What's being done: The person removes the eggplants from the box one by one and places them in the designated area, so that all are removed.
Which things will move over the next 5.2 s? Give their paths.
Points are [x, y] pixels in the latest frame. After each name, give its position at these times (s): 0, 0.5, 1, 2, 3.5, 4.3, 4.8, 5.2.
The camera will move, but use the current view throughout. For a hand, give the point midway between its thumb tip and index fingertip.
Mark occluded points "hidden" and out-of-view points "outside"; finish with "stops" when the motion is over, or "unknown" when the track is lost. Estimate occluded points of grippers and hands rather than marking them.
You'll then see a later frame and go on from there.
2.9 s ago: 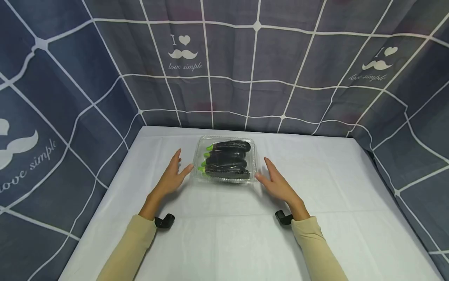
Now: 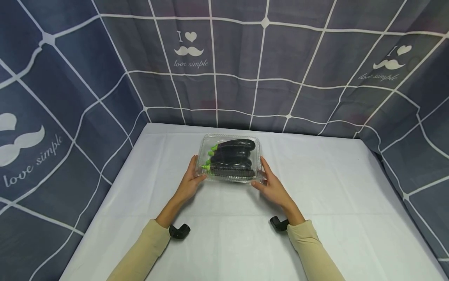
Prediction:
right hand: [255, 170] [255, 170] [255, 170] [256, 170] [258, 173] [259, 169] [259, 150] [242, 143]

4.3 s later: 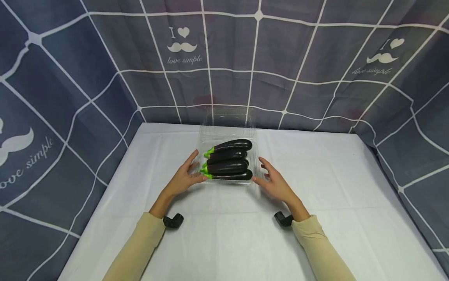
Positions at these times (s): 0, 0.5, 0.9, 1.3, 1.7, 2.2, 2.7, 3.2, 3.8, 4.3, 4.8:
dark eggplant with green stem: [231, 145] [231, 145] [231, 145] [230, 144] [230, 144] [230, 145] [230, 144] [231, 144] [234, 141] [240, 141] [252, 143]
right hand: [255, 168] [254, 148] [237, 142] [232, 140] [234, 143] [234, 142] [234, 143] [235, 143] [240, 143] [244, 143] [256, 145]

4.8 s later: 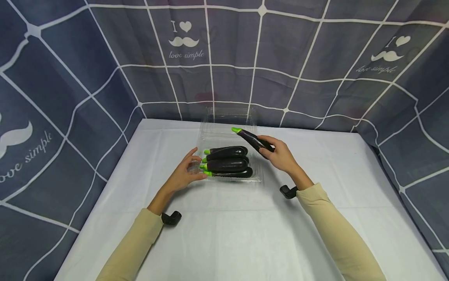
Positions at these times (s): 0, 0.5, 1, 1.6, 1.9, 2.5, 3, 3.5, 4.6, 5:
dark eggplant with green stem: [253, 140] [264, 145] [276, 151] [281, 158] [281, 160] [279, 165] stops
right hand: [258, 143] [263, 147] [273, 151] [277, 159] [279, 159] [278, 163] stops

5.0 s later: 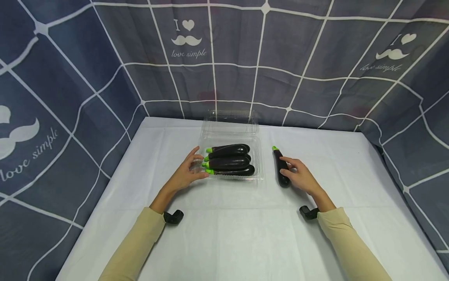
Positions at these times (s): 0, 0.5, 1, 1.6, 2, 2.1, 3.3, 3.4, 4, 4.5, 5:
right hand: [280, 164] [281, 163] [276, 163] [260, 161] [249, 154] [247, 154] [227, 146] [227, 146] [225, 151] [226, 150] [231, 149]

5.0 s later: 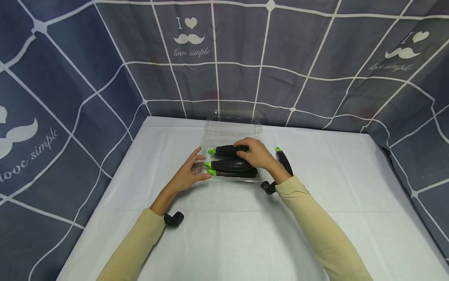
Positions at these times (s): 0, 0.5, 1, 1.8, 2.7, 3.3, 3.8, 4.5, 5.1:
dark eggplant with green stem: [233, 150] [239, 148] [247, 141] [263, 149] [270, 155] [279, 157] [284, 161] [293, 165] [297, 167]
right hand: [233, 150] [239, 149] [247, 145] [258, 151] [266, 156] [275, 156] [280, 161] [289, 164] [294, 166]

